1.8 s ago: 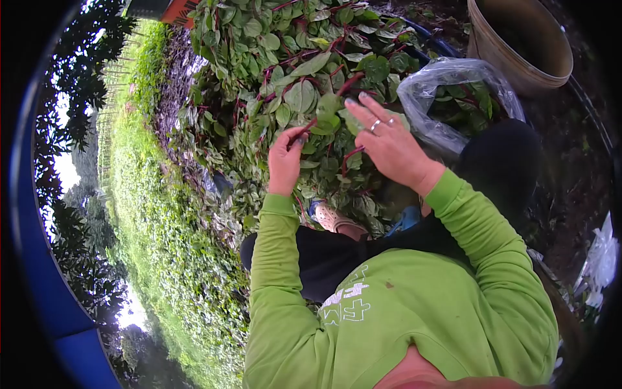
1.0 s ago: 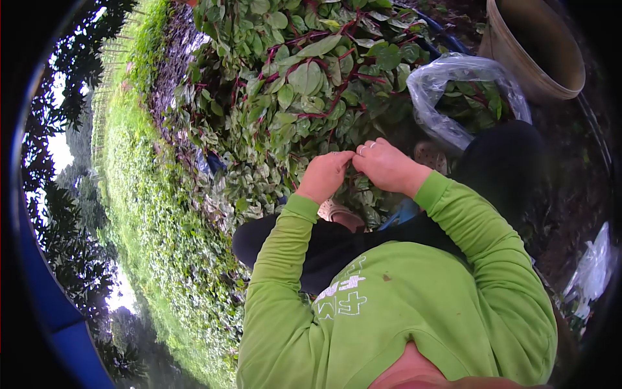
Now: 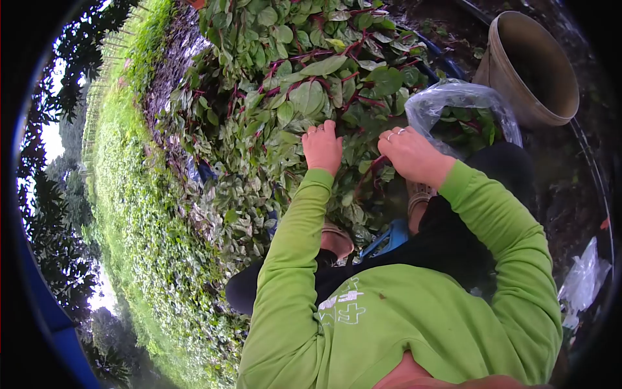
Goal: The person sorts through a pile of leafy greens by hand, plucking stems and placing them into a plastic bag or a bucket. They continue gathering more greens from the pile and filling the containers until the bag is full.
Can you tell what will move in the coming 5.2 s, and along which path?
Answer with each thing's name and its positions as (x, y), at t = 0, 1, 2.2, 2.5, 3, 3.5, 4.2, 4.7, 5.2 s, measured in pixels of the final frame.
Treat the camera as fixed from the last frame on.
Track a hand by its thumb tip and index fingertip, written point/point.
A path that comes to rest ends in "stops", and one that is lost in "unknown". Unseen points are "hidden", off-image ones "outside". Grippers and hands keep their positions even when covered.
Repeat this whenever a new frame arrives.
bunch of red-stemmed greens: (379, 163) (365, 195) (360, 183) (360, 199) (372, 196) (361, 182) (357, 170) (365, 165) (369, 161)
spinach sprig with yellowish leaf: hidden hidden hidden hidden hidden hidden (330, 61) (344, 52) (367, 103)
left hand: (339, 139)/(332, 125) (363, 146)/(374, 149) (344, 210)/(344, 204) (306, 185)/(308, 175) (349, 141)/(350, 136) (339, 158)/(343, 148) (318, 120)/(325, 110) (327, 64)/(325, 55) (349, 124)/(350, 114)
right hand: (392, 156)/(388, 152) (367, 180)/(361, 177) (369, 171)/(361, 170) (375, 192)/(377, 192) (380, 186)/(377, 181) (369, 174)/(366, 169) (378, 162)/(374, 158) (381, 157)/(380, 155) (386, 151)/(385, 146)

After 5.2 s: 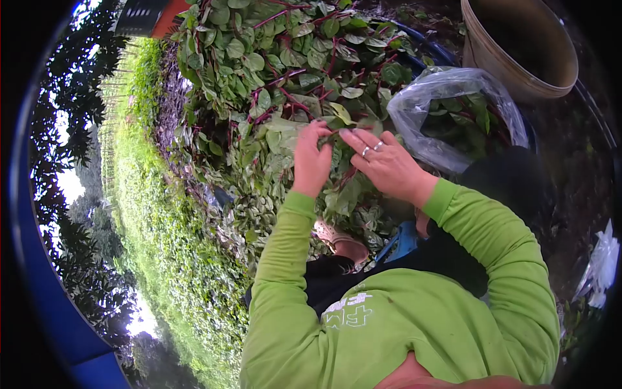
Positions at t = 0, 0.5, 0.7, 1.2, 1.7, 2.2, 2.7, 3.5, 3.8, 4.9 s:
bunch of red-stemmed greens: (350, 180) (351, 191) (349, 198) (347, 201) (350, 207) hidden hidden (326, 183) (329, 184) (334, 189)
spinach sprig with yellowish leaf: (336, 123) (346, 155) (347, 155) hidden hidden hidden hidden hidden hidden hidden
left hand: (328, 144)/(327, 133) (344, 140)/(348, 143) (360, 137)/(364, 140) (301, 173)/(304, 166) (325, 180)/(325, 174) (344, 205)/(342, 186) (330, 181)/(327, 160) (289, 114)/(293, 102) (295, 105)/(294, 92) (277, 129)/(283, 118)
right hand: (366, 167)/(365, 161) (363, 177)/(360, 170) (362, 184)/(356, 177) (359, 191)/(357, 189) (361, 193)/(359, 191) (344, 196)/(344, 193) (331, 182)/(333, 177) (347, 173)/(343, 170) (347, 175)/(345, 173) (351, 178)/(347, 174)

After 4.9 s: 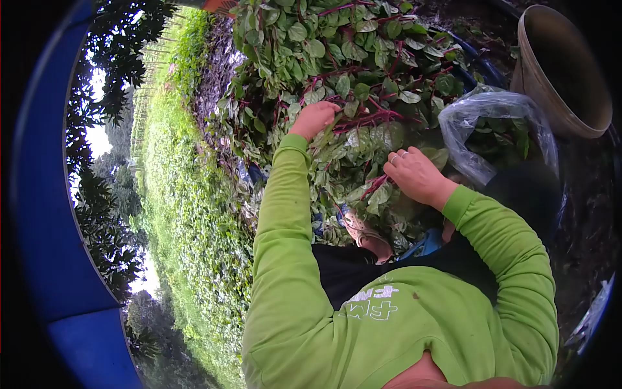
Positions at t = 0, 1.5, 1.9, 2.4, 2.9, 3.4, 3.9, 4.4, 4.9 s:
bunch of red-stemmed greens: (379, 184) (382, 188) (378, 187) (386, 196) (390, 204) (380, 195) (403, 226) (381, 204) (379, 205)
long red spinach vine: hidden (325, 98) (349, 99) (351, 154) (341, 149) (325, 131) stops
left hand: (331, 117)/(337, 107) (320, 84)/(324, 88) (342, 109)/(345, 104) (369, 166)/(369, 157) (375, 173)/(370, 166) (339, 195)/(340, 181) (358, 194)/(358, 182) (347, 166)/(345, 155) (369, 175)/(372, 167)
right hand: (396, 176)/(394, 172) (395, 181)/(394, 178) (389, 180)/(389, 176) (394, 179)/(396, 177) (389, 186)/(387, 182) (390, 185)/(389, 183) (409, 219)/(410, 215) (395, 198)/(392, 193) (393, 190)/(392, 186)

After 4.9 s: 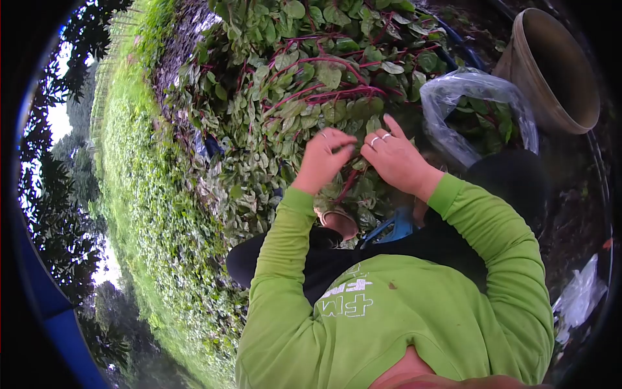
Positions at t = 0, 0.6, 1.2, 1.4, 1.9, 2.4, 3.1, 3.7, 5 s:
bunch of red-stemmed greens: (356, 175) (359, 170) (353, 172) (350, 173) (350, 172) (355, 153) (353, 157) (355, 161) (353, 164)
spinach sprig with broad leaf: hidden hidden (352, 66) (341, 68) (337, 70) (337, 70) (337, 70) hidden hidden
left hand: (344, 142)/(348, 134) (348, 134)/(353, 124) (334, 61)/(336, 53) (324, 87)/(323, 80) (339, 92)/(340, 85) (343, 108)/(346, 108) (324, 44)/(313, 46) (331, 59)/(323, 62) (336, 57)/(351, 47)
right hand: (372, 159)/(371, 154) (375, 147)/(373, 140) (373, 159)/(370, 155) (369, 157)/(365, 147) (373, 155)/(354, 143) (379, 141)/(373, 133) (372, 149)/(369, 144) (375, 152)/(371, 146) (369, 153)/(369, 151)

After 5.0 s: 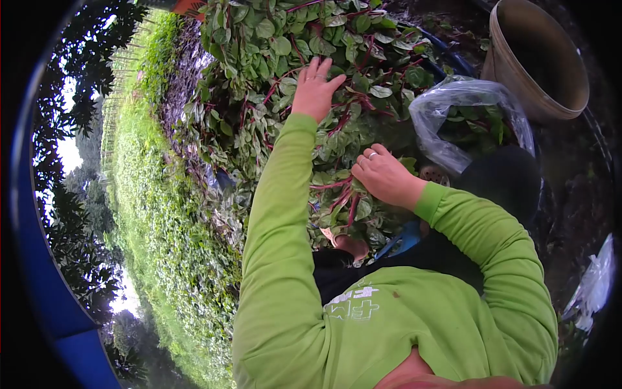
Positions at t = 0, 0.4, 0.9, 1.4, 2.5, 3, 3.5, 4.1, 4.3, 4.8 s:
bunch of red-stemmed greens: (351, 189) (345, 191) (351, 207) (352, 205) (368, 195) (354, 181) (354, 188) (355, 188) stops
left hand: (325, 88)/(337, 77) (318, 125)/(316, 118) (341, 166)/(349, 159) (333, 110)/(336, 100) (371, 195)/(358, 170) (346, 127)/(337, 117) (346, 130)/(341, 122) (342, 163)/(344, 159) (336, 147)/(330, 138) (361, 170)/(366, 163)
right hand: (365, 177)/(365, 175) (357, 178)/(354, 168) (359, 194)/(353, 190) (363, 191)/(362, 187) (369, 184)/(348, 162) (373, 165)/(370, 162) (367, 171)/(363, 164) (369, 172)/(369, 169) (368, 178)/(367, 176) (368, 171)/(370, 168)

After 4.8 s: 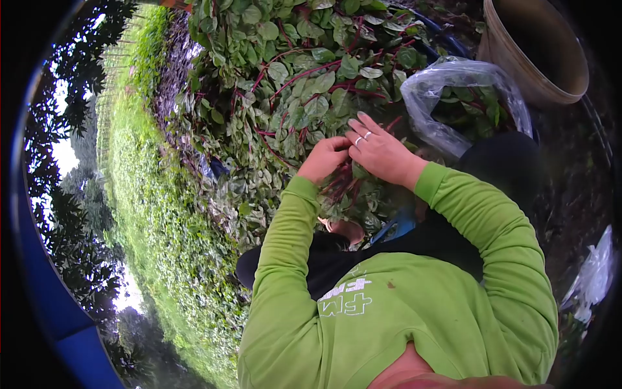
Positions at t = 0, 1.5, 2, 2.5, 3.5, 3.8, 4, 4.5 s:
bunch of red-stemmed greens: (348, 175) (354, 174) (363, 157) (369, 172) (364, 169) (365, 174) (358, 170) (353, 183)
curved red spinach stem: hidden hidden (369, 83) (349, 119) (335, 120) (342, 135) (343, 141) (336, 162)
left hand: (352, 152)/(357, 146) (334, 69)/(329, 64) (363, 76)/(357, 74) (352, 128)/(354, 132) (352, 129)/(356, 124) (347, 144)/(351, 140) (255, 184)/(246, 181) (321, 168)/(326, 163)
right hand: (358, 153)/(360, 150) (367, 159)/(365, 156) (377, 144)/(377, 138) (384, 154)/(382, 148) (377, 150)/(375, 142) (377, 159)/(374, 153) (376, 158)/(372, 151) (367, 167)/(364, 164)

